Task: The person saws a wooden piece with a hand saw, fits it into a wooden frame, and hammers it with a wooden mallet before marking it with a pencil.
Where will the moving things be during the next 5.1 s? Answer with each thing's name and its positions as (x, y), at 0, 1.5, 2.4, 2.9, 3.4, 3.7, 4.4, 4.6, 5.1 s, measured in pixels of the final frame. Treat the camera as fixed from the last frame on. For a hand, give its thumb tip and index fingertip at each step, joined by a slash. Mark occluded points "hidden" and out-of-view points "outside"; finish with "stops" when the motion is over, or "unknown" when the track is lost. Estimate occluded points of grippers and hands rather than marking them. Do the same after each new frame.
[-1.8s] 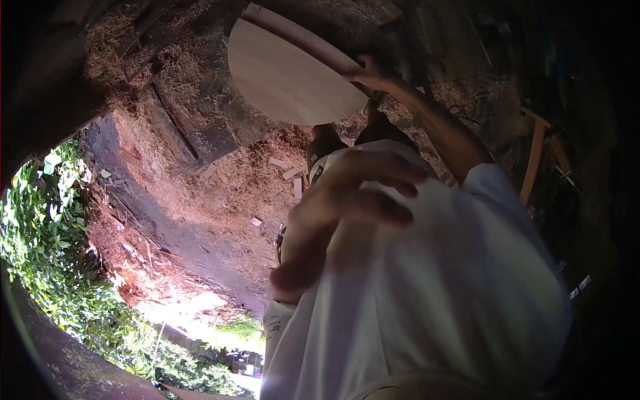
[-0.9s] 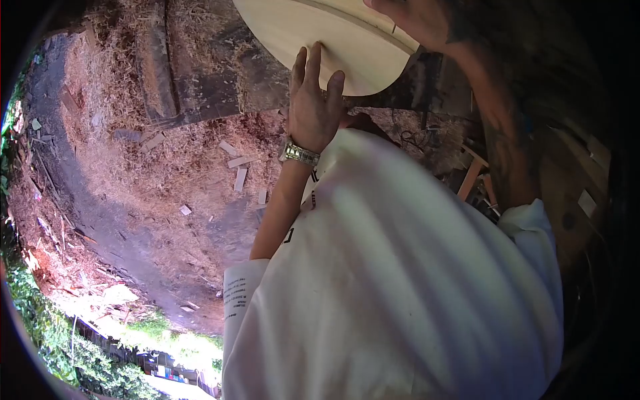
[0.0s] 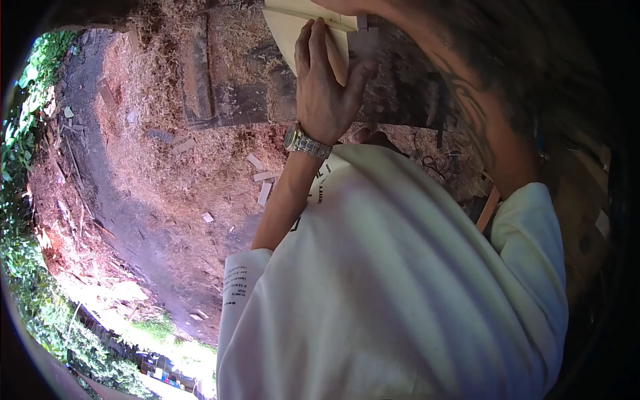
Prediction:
half-round wooden piece: (300, 30) (384, 93) (394, 93) (418, 99) (450, 105) (412, 89) (394, 79) (397, 80) (447, 119)
left hand: (375, 64)/(315, 21) (409, 111)/(416, 74) (421, 111)/(440, 81) (437, 113)/(463, 83) (428, 108)/(445, 72) (417, 87)/(432, 41) (425, 69)/(404, 23) (445, 88)/(439, 42) (484, 120)/(482, 96)
right hand: (334, 3)/outside (415, 105)/(419, 92) (403, 108)/(402, 96) (405, 108)/(405, 96) (440, 115)/(446, 107) (399, 122)/(415, 99) (401, 96)/(415, 78) (400, 108)/(404, 88) (387, 178)/(385, 177)

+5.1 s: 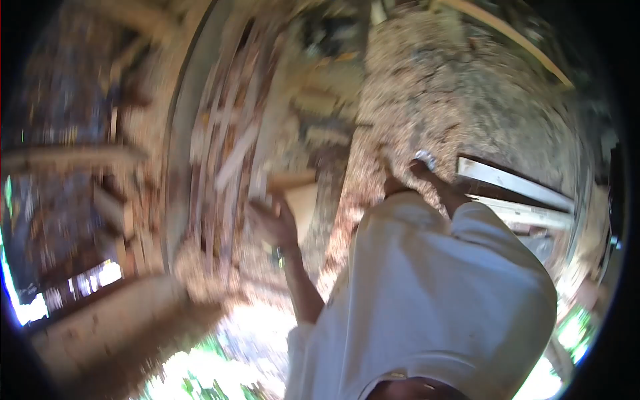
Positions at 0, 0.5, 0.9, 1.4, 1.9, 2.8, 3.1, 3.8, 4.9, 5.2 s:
half-round wooden piece: (295, 200) (288, 234) (306, 215) (301, 206) (301, 206) (301, 206) (301, 206) (301, 206) (312, 210) (311, 212)
hand saw with wooden handle: hidden hidden hidden hidden outside outside outside (284, 199) (314, 271) (307, 268)
left hand: (278, 193)/(259, 200) (254, 273)/(247, 274) (293, 254)/(294, 254) (369, 191)/(371, 194) (451, 110)/(454, 121) (440, 84)/(432, 89) (424, 137)/(419, 140) (346, 225)/(349, 229) (331, 251)/(336, 239) (320, 243)/(332, 245)
right hand: (406, 172)/(407, 173) (449, 158)/(446, 158) (498, 91)/(499, 92) (443, 22)/(444, 25) outside outside outside (320, 141)/(324, 137) (302, 260)/(295, 254) (297, 256)/(289, 251)

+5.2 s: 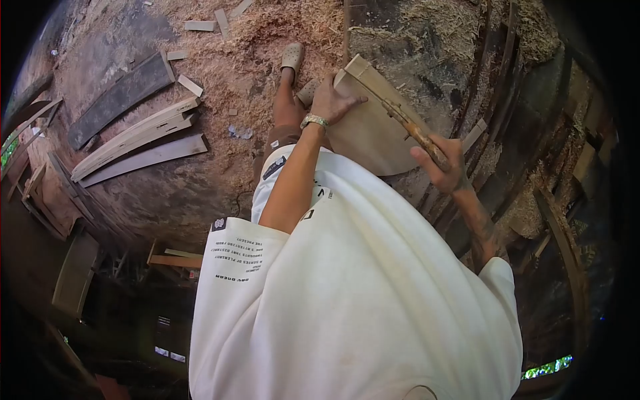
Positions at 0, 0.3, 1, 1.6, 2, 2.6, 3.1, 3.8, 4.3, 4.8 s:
hand saw with wooden handle: (395, 110) (414, 137) (354, 77) (369, 92) (348, 81) (368, 96) (374, 98) (357, 82) (357, 87) (344, 70)
right hand: (415, 149)/(427, 155) (440, 188)/(445, 186) (390, 132)/(392, 131) (397, 147)/(398, 141) (378, 123)/(386, 125) (411, 144)/(414, 151) (406, 149)/(406, 144) (380, 124)/(385, 124) (389, 133)/(385, 121) (357, 95)/(362, 94)

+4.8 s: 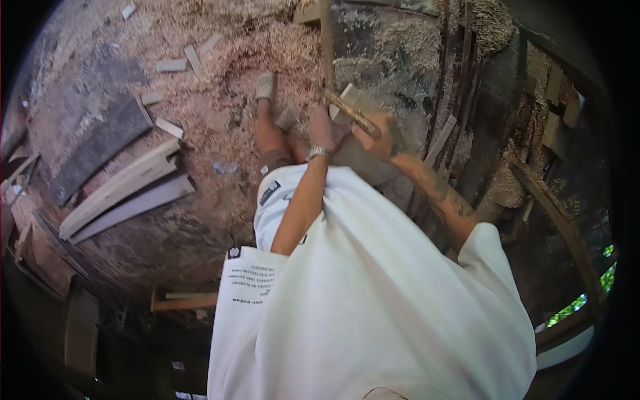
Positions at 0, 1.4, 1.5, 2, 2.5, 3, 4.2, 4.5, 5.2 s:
half-round wooden piece: (362, 140) (461, 184) (451, 175) (458, 161) (458, 154) (443, 119) (458, 170) (455, 145) (447, 146)
hand saw with wooden handle: (345, 108) (492, 242) (484, 249) (504, 231) (438, 237) (505, 247) (464, 239) (511, 226) (519, 201)
left hand: (353, 121)/(329, 104) (459, 185)/(481, 171) (465, 172)/(485, 157) (472, 157)/(489, 144) (480, 152)/(496, 134) (472, 103)/(490, 87) (482, 165)/(495, 156) (481, 134)/(486, 118) (486, 137)/(491, 114)
right hand: (358, 128)/(361, 126) (459, 259)/(463, 245) (436, 270)/(450, 262) (451, 245)/(470, 239) (395, 281)/(407, 258) (469, 267)/(473, 259) (420, 253)/(444, 257) (484, 240)/(493, 220) (495, 213)/(504, 194)

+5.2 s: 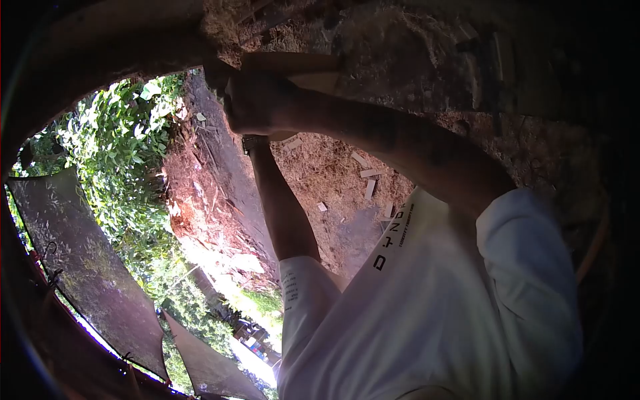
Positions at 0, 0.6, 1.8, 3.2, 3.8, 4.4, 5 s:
half-round wooden piece: (298, 72) (286, 96) (310, 62) (292, 93) (299, 87) (300, 84) (302, 78)
hand saw with wooden handle: (218, 76) (300, 120) (234, 58) (323, 105) (292, 105) (275, 94) (268, 83)
left hand: (247, 90)/(238, 91) (252, 87)/(233, 91) (265, 73)/(244, 64) (267, 81)/(243, 82) (271, 83)/(256, 81) (275, 84)/(256, 86) (275, 78)/(254, 76)
right hand: (241, 110)/(234, 97) (382, 171)/(340, 144) (260, 86)/(236, 62) (407, 166)/(373, 128) (365, 158)/(326, 125) (336, 144)/(298, 108) (318, 132)/(295, 107)

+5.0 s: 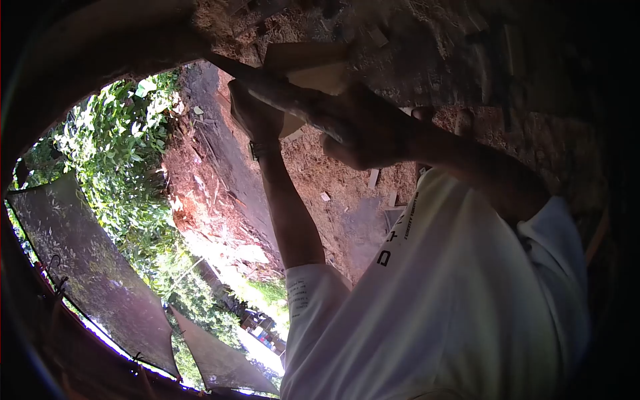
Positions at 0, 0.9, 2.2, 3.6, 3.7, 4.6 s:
half-round wooden piece: (305, 75) (282, 105) (258, 132) (350, 90) (366, 90) (317, 131)
hand saw with wooden handle: (270, 88) (446, 19) (348, 22) (348, 22) (348, 22) (404, 33)
left hand: (276, 77)/(252, 75) (264, 97)/(227, 88) (271, 147)/(245, 146) (331, 134)/(318, 127) (369, 144)/(344, 126) (283, 148)/(285, 147)
right hand: (328, 142)/(301, 115) (455, 72)/(452, 54) (256, 157)/(246, 156) (327, 79)/(334, 72) (323, 52)/(329, 48) (431, 100)/(419, 86)

